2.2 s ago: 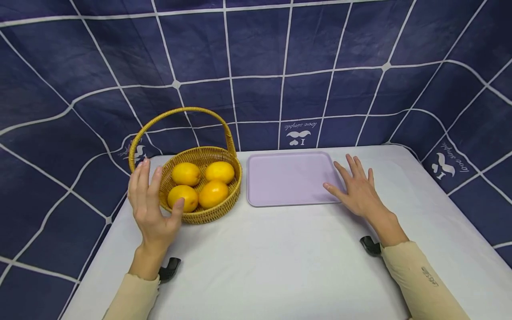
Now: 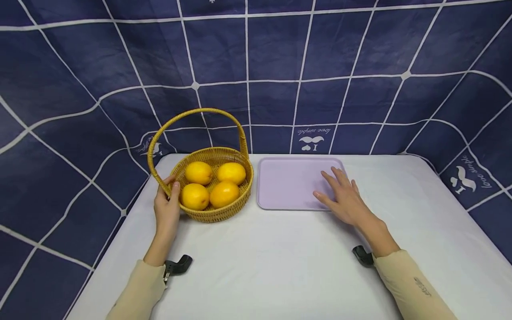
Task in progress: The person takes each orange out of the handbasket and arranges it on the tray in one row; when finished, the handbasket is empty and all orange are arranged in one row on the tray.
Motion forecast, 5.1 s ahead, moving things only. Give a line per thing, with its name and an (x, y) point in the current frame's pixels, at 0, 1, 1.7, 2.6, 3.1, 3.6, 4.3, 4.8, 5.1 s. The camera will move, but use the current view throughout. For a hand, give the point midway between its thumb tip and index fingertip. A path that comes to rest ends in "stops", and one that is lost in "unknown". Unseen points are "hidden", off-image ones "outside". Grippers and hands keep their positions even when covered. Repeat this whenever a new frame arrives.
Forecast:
orange: (224, 194) (224, 194) (224, 194) (221, 195) (222, 194) (230, 172) (261, 158) (271, 163) (271, 167)
right hand: (318, 184) (249, 173) (220, 182) (212, 197) (212, 195) (221, 169) (254, 151) (268, 156) (268, 161)

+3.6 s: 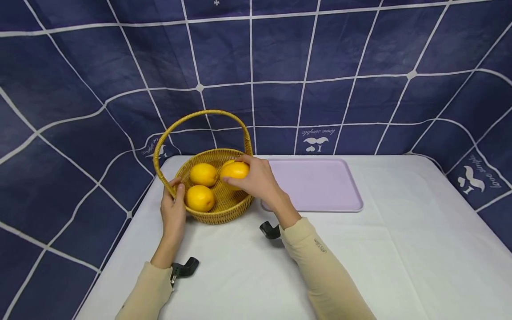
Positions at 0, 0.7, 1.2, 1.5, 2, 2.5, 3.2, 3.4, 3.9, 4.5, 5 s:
orange: (235, 173) (265, 159) (275, 164) (275, 169) stops
right hand: (226, 170) (259, 152) (272, 157) (273, 162) (268, 166) (267, 166) (273, 167) (272, 165) (269, 151) (248, 153) (226, 170)

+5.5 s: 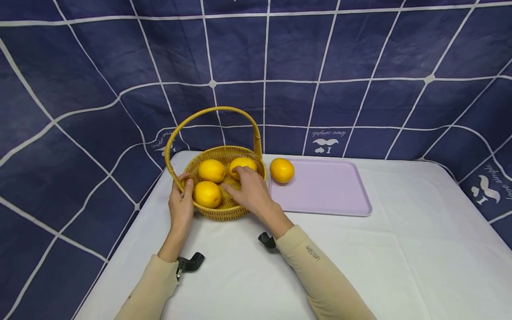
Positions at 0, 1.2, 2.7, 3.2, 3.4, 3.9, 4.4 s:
orange: (207, 194) (205, 192) (282, 156) (306, 158) (306, 163) (305, 167) (305, 167)
right hand: (223, 179) (199, 193) (279, 152) (305, 153) (307, 158) (305, 162) (308, 155)

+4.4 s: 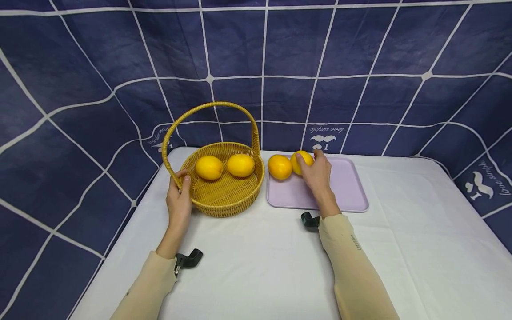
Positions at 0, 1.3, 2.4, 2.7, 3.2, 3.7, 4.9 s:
orange: (241, 165) (241, 165) (238, 166) (238, 166) (237, 168) (236, 170) (274, 162)
right hand: (306, 151) (265, 157) (229, 164) (229, 165) (230, 167) (229, 168) (271, 159)

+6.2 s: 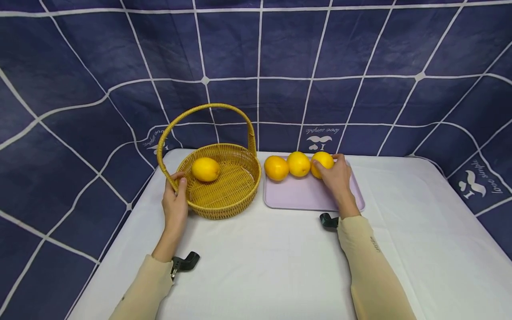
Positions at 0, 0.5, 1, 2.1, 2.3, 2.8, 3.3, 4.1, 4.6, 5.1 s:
right hand: (325, 159) (326, 155) (323, 146) (300, 147) (296, 148) (279, 154) (252, 159) (209, 162) (196, 165) (187, 172)

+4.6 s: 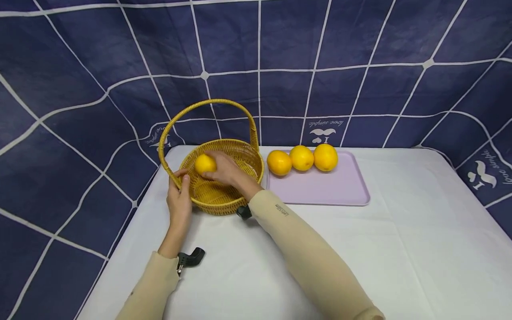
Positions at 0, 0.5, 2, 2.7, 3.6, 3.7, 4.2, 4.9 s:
orange: (206, 164) (201, 171) (225, 168) (295, 150) (354, 150) (354, 152) (351, 159) (352, 159)
right hand: (198, 162) (189, 170) (216, 167) (291, 147) (355, 144) (355, 147) (351, 155) (351, 151)

